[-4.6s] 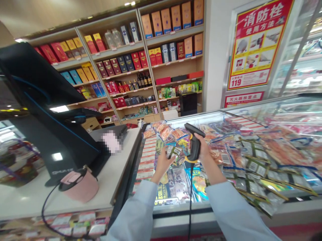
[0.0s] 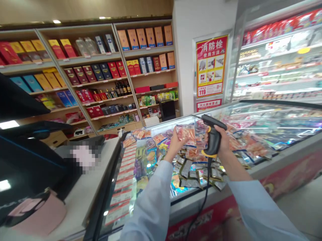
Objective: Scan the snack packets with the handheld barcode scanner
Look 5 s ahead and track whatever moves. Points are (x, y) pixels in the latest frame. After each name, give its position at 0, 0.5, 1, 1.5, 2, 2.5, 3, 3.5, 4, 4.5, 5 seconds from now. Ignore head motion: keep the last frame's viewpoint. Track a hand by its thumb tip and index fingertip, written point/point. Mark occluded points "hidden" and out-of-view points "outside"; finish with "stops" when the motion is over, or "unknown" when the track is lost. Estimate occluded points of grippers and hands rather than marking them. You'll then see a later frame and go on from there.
black and yellow barcode scanner: (213, 137) (238, 142) (223, 129) (178, 140) (177, 142) (147, 163) (149, 165) (150, 166) (185, 144) (247, 129) (233, 128)
orange snack packet: (186, 135) (201, 137) (184, 134) hidden hidden hidden hidden hidden hidden hidden hidden
orange snack packet: (159, 139) (159, 139) (159, 139) (158, 139) (136, 151) (114, 157) (113, 156) (115, 157) (144, 136) (206, 130) (207, 133)
left hand: (189, 138)/(177, 126) (202, 134)/(202, 136) (179, 128)/(177, 123) (164, 145)/(161, 140) (141, 151)/(134, 148) (118, 159)/(110, 158) (119, 157)/(111, 154) (121, 157)/(112, 154) (147, 139)/(140, 136) (205, 129)/(199, 125) (207, 132)/(201, 130)
right hand: (214, 125)/(208, 130) (240, 133)/(236, 137) (227, 119)/(220, 124) (178, 131)/(176, 137) (177, 133)/(176, 139) (142, 154)/(142, 160) (143, 156)/(144, 161) (144, 155)/(144, 160) (181, 132)/(177, 138) (249, 116)/(242, 123) unknown

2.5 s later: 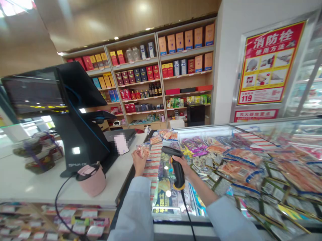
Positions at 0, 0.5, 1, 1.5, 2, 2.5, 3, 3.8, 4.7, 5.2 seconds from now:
black and yellow barcode scanner: (177, 167) (179, 170) (179, 171) (230, 160) outside outside (294, 150) (174, 159) (175, 157) (170, 167)
orange snack packet: (143, 151) (144, 150) (145, 151) (175, 138) (258, 148) (259, 153) hidden hidden hidden hidden
orange snack packet: (155, 140) (155, 140) (155, 140) (155, 140) (155, 140) (155, 140) (155, 140) (156, 140) (154, 147) (145, 148)
left hand: (146, 154)/(140, 151) (148, 153)/(142, 148) (150, 153)/(143, 148) (178, 142)/(170, 137) (256, 146)/(246, 139) (259, 151)/(248, 147) (194, 123)/(197, 126) (149, 140)/(145, 137) (155, 149)/(148, 149) (148, 150)/(141, 152)
right hand: (172, 156)/(171, 162) (174, 159)/(173, 164) (175, 158)/(173, 163) (227, 144)/(218, 149) outside unknown

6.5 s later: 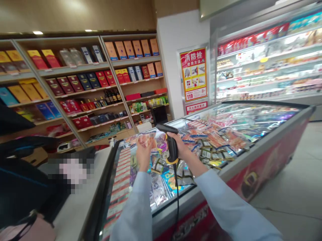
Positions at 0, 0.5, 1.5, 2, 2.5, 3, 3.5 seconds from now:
black and yellow barcode scanner: (172, 144) (231, 127) (231, 128) (154, 144) (144, 163) stops
orange snack packet: (146, 141) (197, 123) (186, 127) hidden hidden hidden hidden
orange snack packet: (130, 141) (130, 141) (130, 141) (130, 141) (130, 141) (136, 144) (120, 158)
left hand: (151, 141)/(142, 143) (197, 123)/(189, 120) (186, 122)/(183, 122) (115, 151)/(116, 151) (131, 153)/(126, 149) (138, 149)/(129, 145) (121, 166)/(111, 160)
right hand: (167, 132)/(166, 139) (231, 118)/(228, 123) (232, 119)/(226, 122) (153, 134)/(151, 140) (141, 153)/(142, 159) (142, 153)/(142, 159) (140, 155)/(139, 161)

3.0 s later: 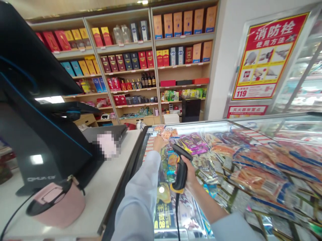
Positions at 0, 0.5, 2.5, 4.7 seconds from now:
black and yellow barcode scanner: (181, 169) (179, 171) (301, 164) (173, 174)
orange snack packet: (166, 135) (149, 146) (206, 141) hidden
left hand: (168, 142)/(159, 135) (149, 157)/(141, 146) (218, 155)/(198, 138) (150, 152)/(148, 145)
right hand: (180, 154)/(178, 161) (178, 157)/(175, 164) (311, 142)/(291, 152) (173, 159)/(170, 166)

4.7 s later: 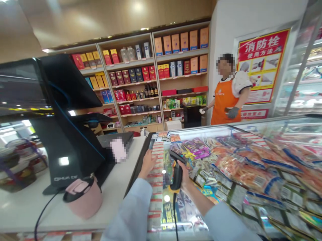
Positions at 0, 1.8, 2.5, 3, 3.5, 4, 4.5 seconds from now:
black and yellow barcode scanner: (177, 172) (186, 169) (186, 170) (188, 171) (187, 171) (186, 172) (214, 167)
orange snack packet: (162, 137) (155, 159) (154, 156) (161, 158) (159, 154) (158, 154) (169, 146)
left hand: (156, 155)/(153, 149) (152, 157)/(142, 152) (152, 161)/(148, 151) (155, 158)/(154, 151) (158, 157)/(156, 148) (156, 157)/(155, 148) (170, 149)/(163, 137)
right hand: (177, 159)/(174, 165) (186, 158)/(184, 163) (185, 160)/(182, 164) (185, 158)/(183, 164) (184, 157)/(182, 165) (184, 158)/(183, 164) (214, 150)/(206, 154)

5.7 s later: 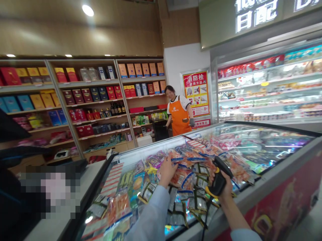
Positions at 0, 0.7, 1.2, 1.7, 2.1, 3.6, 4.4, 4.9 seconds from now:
black and yellow barcode scanner: (219, 179) (217, 177) (157, 174) (128, 197) (131, 197) (129, 202) (172, 172) (223, 176)
small green-edged snack packet: (99, 207) (99, 207) (99, 207) (99, 207) (99, 196) (95, 186) (126, 167) (174, 168)
left hand: (176, 165)/(171, 155) (171, 163)/(167, 157) (114, 175)/(114, 170) (103, 194)/(98, 190) (106, 198)/(101, 189) (99, 187)/(86, 179) (128, 171)/(124, 160) (173, 171)/(169, 159)
right hand: (220, 172)/(217, 173) (218, 167)/(214, 169) (155, 162)/(154, 166) (124, 185)/(125, 191) (126, 186)/(125, 191) (121, 193)/(123, 193) (169, 160)/(168, 165) (223, 167)/(218, 168)

